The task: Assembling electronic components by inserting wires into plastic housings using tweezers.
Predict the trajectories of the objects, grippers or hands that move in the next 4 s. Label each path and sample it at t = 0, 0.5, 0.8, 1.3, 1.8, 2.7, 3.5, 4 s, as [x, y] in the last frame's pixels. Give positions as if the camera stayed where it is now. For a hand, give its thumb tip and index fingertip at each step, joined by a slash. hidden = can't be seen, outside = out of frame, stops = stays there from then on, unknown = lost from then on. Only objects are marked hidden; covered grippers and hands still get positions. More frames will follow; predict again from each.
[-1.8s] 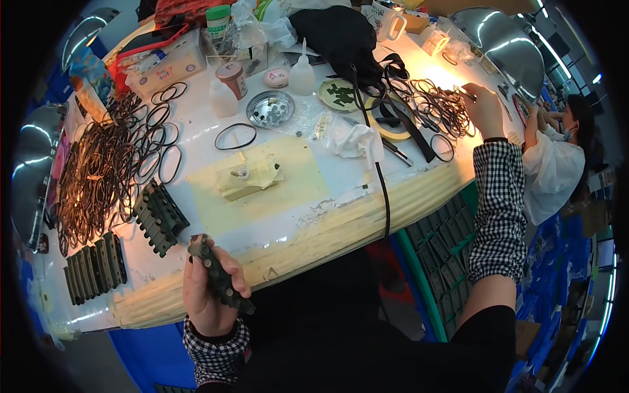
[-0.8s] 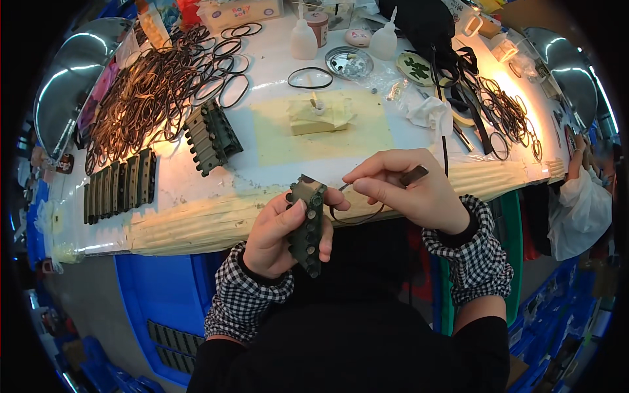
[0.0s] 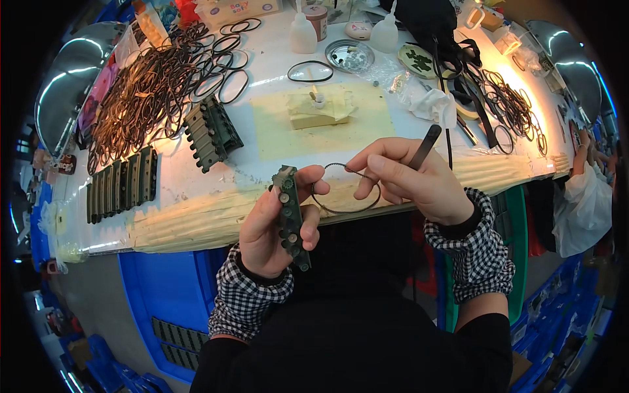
green camouflage toy tank chassis: [290, 216] [298, 218] [315, 228] [297, 216] [311, 212] [310, 204] stops
black rubber track loop: [345, 189] [364, 155] [351, 179] [360, 202] [326, 199] [324, 203] [315, 197] [313, 202]
metal tweezers: [420, 155] [419, 194] [402, 203] [437, 214] [391, 184] [389, 172] [372, 200] [379, 194]
left hand: [264, 186]/[315, 167] [282, 201]/[317, 174] [313, 219]/[345, 200] [283, 196]/[315, 182] [300, 199]/[320, 180] [307, 198]/[320, 182] [295, 188]/[313, 176] [296, 194]/[313, 179]
right hand: [373, 159]/[352, 167] [375, 167]/[341, 151] [359, 180]/[344, 159] [369, 190]/[360, 171] [336, 180]/[336, 176] [335, 179]/[335, 179] [328, 186]/[329, 177] [328, 193]/[327, 185]

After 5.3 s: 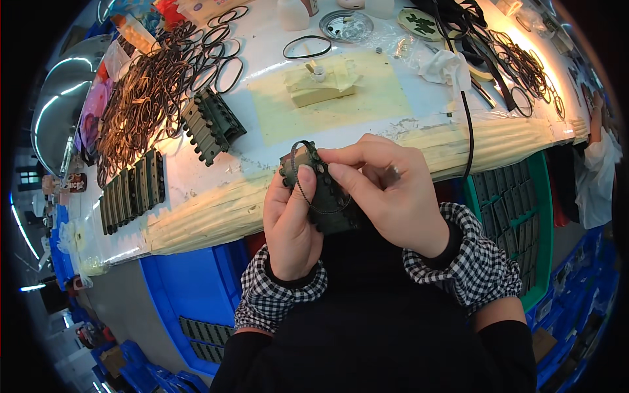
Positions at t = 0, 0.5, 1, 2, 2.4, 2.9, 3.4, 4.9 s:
green camouflage toy tank chassis: [316, 189] [319, 186] [316, 187] [310, 186] [294, 181] [294, 182] [284, 182] [303, 179]
black rubber track loop: [320, 179] [318, 177] [315, 180] [310, 181] [313, 179] [318, 175] [305, 172] [325, 167]
metal tweezers: [389, 177] [391, 182] [395, 155] [379, 208] [400, 206] [391, 196] [380, 215] [407, 200]
left hand: [297, 168]/[317, 153] [292, 170]/[315, 149] [293, 171]/[310, 142] [289, 177]/[301, 150] [303, 179]/[301, 151] [311, 177]/[301, 152] [305, 179]/[294, 152] [318, 177]/[312, 149]
right hand: [339, 174]/[326, 159] [340, 171]/[327, 151] [336, 170]/[319, 157] [337, 185]/[320, 164] [336, 189]/[337, 185] [333, 193]/[340, 195] [321, 191]/[334, 195] [339, 188]/[345, 183]

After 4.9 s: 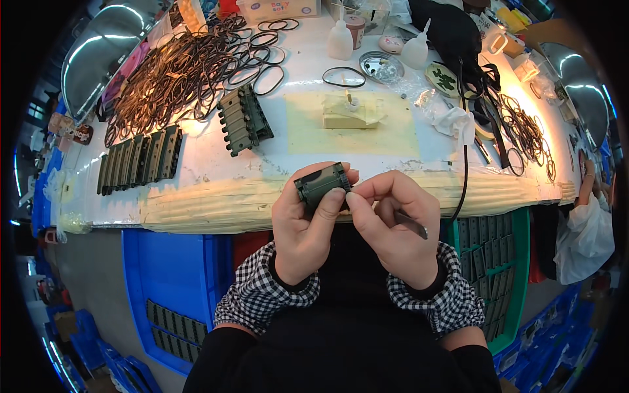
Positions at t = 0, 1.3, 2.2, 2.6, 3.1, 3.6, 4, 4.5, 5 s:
green camouflage toy tank chassis: [323, 189] [310, 200] [307, 198] [312, 200] [309, 191] [308, 182] stops
black rubber track loop: [345, 183] [317, 203] [315, 203] [322, 207] [320, 190] [320, 180] stops
metal tweezers: [407, 223] [347, 276] [372, 255] [402, 194] [392, 200] [392, 250] [376, 252] [379, 267] [380, 266]
left hand: [337, 189]/[337, 166] [276, 179]/[303, 174] [275, 179]/[300, 174] [268, 184]/[296, 173] [276, 167]/[302, 165] [279, 153]/[299, 148] stops
right hand: [352, 203]/[358, 199] [324, 238]/[331, 223] [334, 213]/[336, 201] [344, 206]/[337, 202] [344, 201]/[342, 194] [351, 219]/[351, 207] [349, 223]/[352, 210] [354, 227]/[359, 218] [353, 227]/[356, 219]

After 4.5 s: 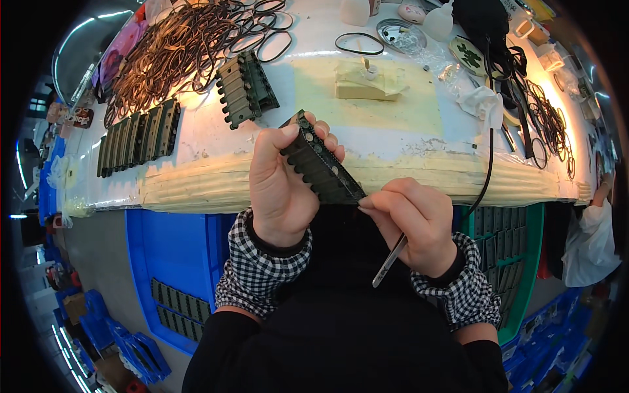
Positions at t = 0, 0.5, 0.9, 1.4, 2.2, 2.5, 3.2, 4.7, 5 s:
green camouflage toy tank chassis: [320, 162] [319, 163] [319, 162] [316, 160] [314, 163] [308, 159] [315, 168] [295, 176] [306, 181]
black rubber track loop: [332, 160] [329, 160] [330, 161] [325, 158] [321, 162] [314, 158] [322, 166] [323, 179] [333, 177]
metal tweezers: [392, 257] [394, 257] [396, 260] [390, 249] [387, 259] [366, 269] [363, 243] [395, 236] [409, 214]
left hand: [289, 126]/[307, 118] [286, 125]/[305, 118] [285, 125]/[306, 118] [284, 125]/[304, 117] [276, 126]/[298, 117] [269, 125]/[292, 117] [278, 140]/[299, 129] [318, 177]/[308, 167] [333, 187]/[316, 180]
right hand: [367, 210]/[374, 201] [366, 211]/[370, 202] [369, 212]/[369, 204] [351, 206]/[363, 195] [353, 205]/[362, 191] [356, 211]/[357, 189] [328, 209]/[356, 192] [348, 202]/[354, 181] [346, 185]/[349, 176]

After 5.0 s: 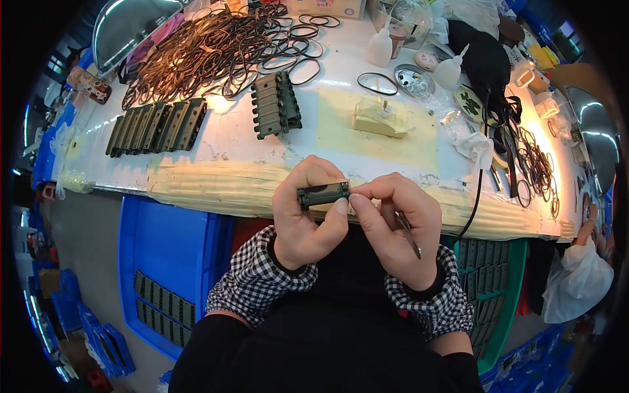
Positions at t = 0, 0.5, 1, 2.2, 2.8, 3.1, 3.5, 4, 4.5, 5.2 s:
green camouflage toy tank chassis: [323, 196] [325, 195] [339, 199] [333, 199] [341, 202] [342, 202] [342, 198] [336, 190] [322, 184] [318, 183]
metal tweezers: [407, 232] [400, 240] [421, 226] [393, 237] [402, 222] [403, 230] [406, 220] [406, 218] [417, 216] [417, 219]
left hand: [345, 203]/[332, 195] [347, 204]/[333, 197] [311, 178]/[327, 186] [319, 195]/[325, 190] [315, 186]/[331, 190] [320, 188]/[333, 190] [323, 182]/[338, 185] [334, 185]/[332, 186] [345, 195]/[337, 181] [345, 190]/[330, 179]
right hand: [356, 203]/[361, 195] [355, 204]/[362, 198] [424, 229]/[392, 202] [365, 216]/[369, 203] [364, 216]/[372, 198] [364, 221]/[368, 202] [368, 215]/[372, 196] [371, 210]/[374, 191] [387, 211]/[384, 194] [384, 207]/[379, 198]

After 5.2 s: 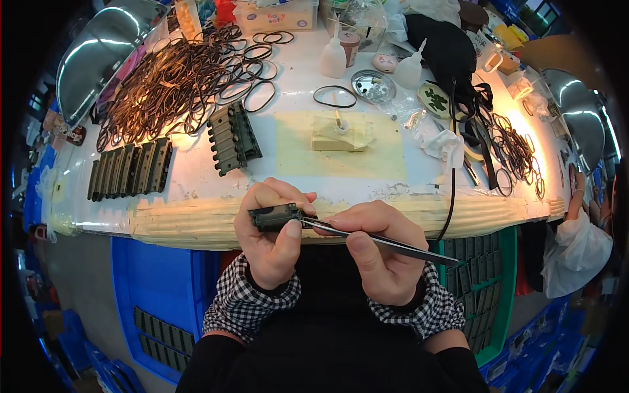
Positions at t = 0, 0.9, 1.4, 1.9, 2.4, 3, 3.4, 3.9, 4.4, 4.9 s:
green camouflage toy tank chassis: [276, 217] [302, 222] [346, 203] [339, 201] [333, 212] [324, 216] [338, 212] [339, 226] [338, 238] [332, 232]
black rubber track loop: [299, 216] [323, 223] [367, 206] [360, 204] [357, 215] [346, 219] [345, 214] [345, 228] [342, 241] [338, 235]
metal tweezers: [378, 241] [404, 256] [441, 241] [438, 238] [433, 250] [426, 252] [432, 229] [414, 217] [419, 224] [416, 213]
left hand: [302, 222]/[289, 210] [323, 230]/[313, 211] [371, 215]/[353, 194] [361, 212]/[349, 192] [359, 225]/[344, 205] [345, 227]/[337, 208] [323, 189]/[328, 200] [321, 196]/[338, 207] stops
right hand: [342, 234]/[337, 225] [361, 245]/[360, 235] [408, 232]/[401, 221] [400, 227]/[403, 214] [395, 239]/[397, 223] [388, 242]/[389, 226] [392, 228]/[394, 207] [382, 218]/[379, 200] [379, 230]/[383, 216] [373, 224]/[376, 207]

